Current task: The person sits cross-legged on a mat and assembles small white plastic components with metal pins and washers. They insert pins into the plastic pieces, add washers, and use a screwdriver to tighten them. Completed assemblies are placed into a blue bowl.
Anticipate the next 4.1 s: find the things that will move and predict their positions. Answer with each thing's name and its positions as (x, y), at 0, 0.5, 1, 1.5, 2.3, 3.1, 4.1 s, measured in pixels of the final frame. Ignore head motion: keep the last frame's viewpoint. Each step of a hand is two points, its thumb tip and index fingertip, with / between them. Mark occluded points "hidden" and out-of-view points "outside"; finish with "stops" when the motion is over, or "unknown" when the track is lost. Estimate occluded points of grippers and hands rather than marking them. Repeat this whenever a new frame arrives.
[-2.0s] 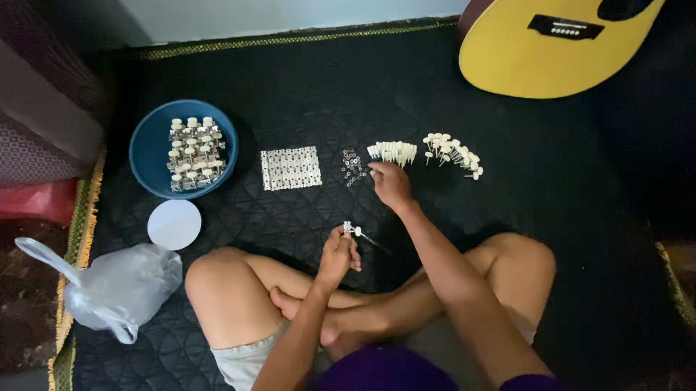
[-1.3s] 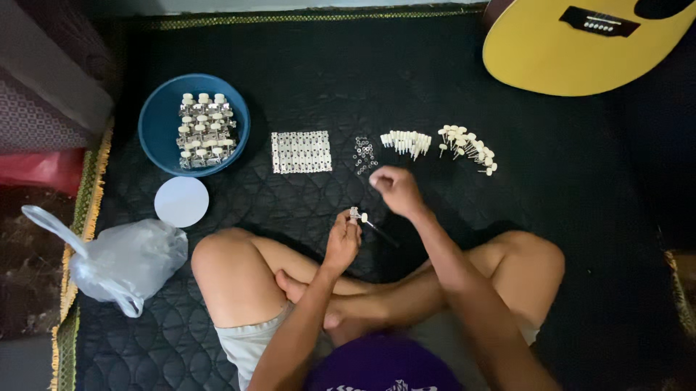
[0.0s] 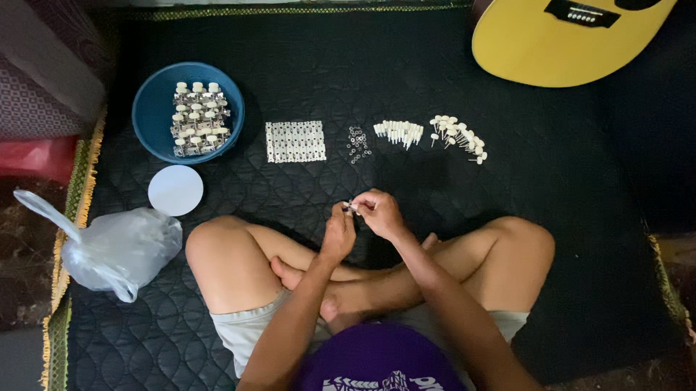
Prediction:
metal tuner plate assembly: (348, 209) (351, 207) (350, 207) (347, 205) (340, 204) (333, 201) (335, 203)
black-handled screwdriver: hidden hidden hidden (373, 218) (376, 193) (365, 210) (364, 209)
left hand: (349, 213)/(348, 205) (347, 211)/(353, 206) (347, 210)/(354, 210) (343, 211)/(350, 206) (338, 210)/(342, 206) (332, 207)/(332, 200) (334, 209)/(328, 197)
right hand: (355, 206)/(352, 202) (352, 205)/(351, 199) (352, 205)/(350, 200) (368, 224)/(375, 212) (379, 199)/(378, 193) (366, 214)/(359, 207) (369, 215)/(357, 208)

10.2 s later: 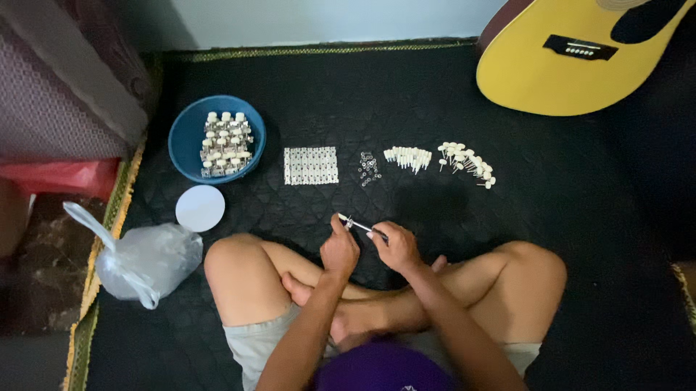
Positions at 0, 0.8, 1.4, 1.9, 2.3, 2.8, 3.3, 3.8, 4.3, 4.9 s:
left hand: (346, 230)/(335, 215) (346, 232)/(337, 215) (349, 239)/(337, 215) (350, 235)/(337, 212) (348, 235)/(338, 212) (350, 235)/(338, 213) (348, 234)/(336, 212) (357, 230)/(365, 227) (357, 234)/(359, 229) (352, 227)/(357, 223)
right hand: (372, 234)/(372, 229) (370, 237)/(370, 224) (373, 235)/(376, 245) (369, 238)/(368, 238) (370, 235)/(364, 243) (368, 237)/(368, 234) (367, 230)/(366, 240) (375, 238)/(369, 218) (367, 236)/(361, 225) (363, 233)/(371, 242)

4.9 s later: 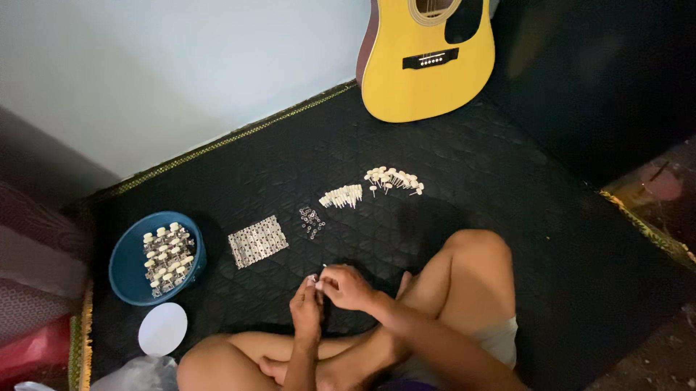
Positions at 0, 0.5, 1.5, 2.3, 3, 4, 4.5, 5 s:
white-knobbed tuning pin: (373, 190) (373, 190) (373, 190) (373, 190) (373, 190) (374, 195) (355, 218) (329, 284)
left hand: (310, 281)/(316, 274) (316, 281)/(325, 278) (316, 280)/(327, 290) (314, 281)/(324, 279) (313, 280)/(325, 287) (311, 281)/(315, 276) (324, 287)/(327, 274) (327, 290)/(331, 278)
right hand: (318, 283)/(330, 288) (321, 287)/(324, 284) (328, 277)/(330, 294) (321, 285)/(329, 289) (321, 278)/(329, 293) (373, 194)/(372, 185) (354, 217)/(356, 212) (332, 287)/(327, 282)

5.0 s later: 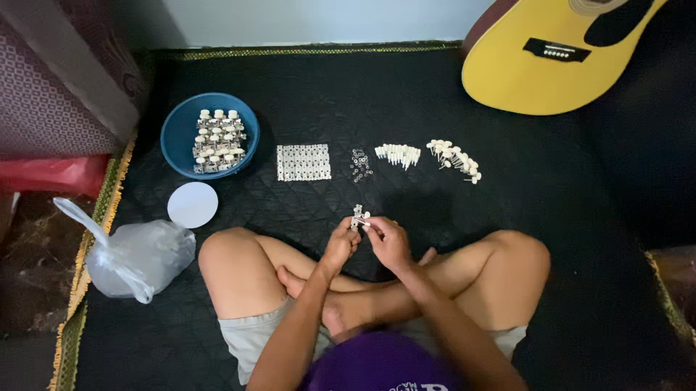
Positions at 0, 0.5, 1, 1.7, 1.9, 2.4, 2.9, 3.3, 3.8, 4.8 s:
white-knobbed tuning pin: (364, 224) (364, 228) (360, 232) hidden hidden hidden hidden (355, 233) stops
left hand: (354, 230)/(361, 221) (355, 230)/(363, 222) (350, 226)/(360, 225) (349, 228)/(355, 230) (343, 226)/(354, 234) (347, 230)/(356, 233) (343, 228)/(350, 230) (338, 228)/(346, 229) (342, 229)/(348, 233) (342, 226)/(348, 225)
right hand: (365, 228)/(364, 221) (363, 230)/(358, 224) (359, 232)/(353, 229) (360, 238)/(350, 233) (361, 243)/(349, 238) (356, 236)/(361, 243) (357, 236)/(357, 241) (351, 241)/(353, 228) (357, 233)/(356, 244) (358, 234)/(361, 235)

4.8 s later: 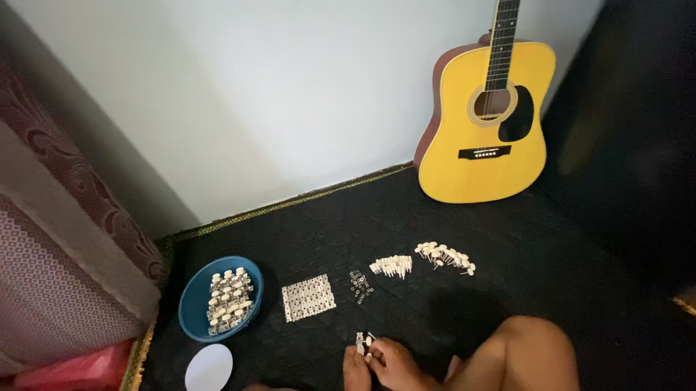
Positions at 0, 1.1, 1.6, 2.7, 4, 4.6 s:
metal tuner plate assembly: (360, 343) (368, 345) (371, 349) (360, 341) (364, 346) (345, 344)
white-knobbed tuning pin: (368, 357) (376, 351) (381, 352) (370, 346) (373, 347) (355, 341)
white plastic post: hidden hidden (403, 275) (372, 354) hidden hidden
left hand: (357, 352)/(363, 349) (368, 349)/(372, 346) (375, 353)/(375, 349) (364, 352)/(360, 340) (375, 354)/(372, 347) (355, 354)/(351, 344)
right hand: (371, 357)/(374, 358) (405, 284)/(406, 265) (402, 283)/(404, 274) (371, 349)/(360, 340) (370, 353)/(363, 346) (388, 318)/(385, 310)

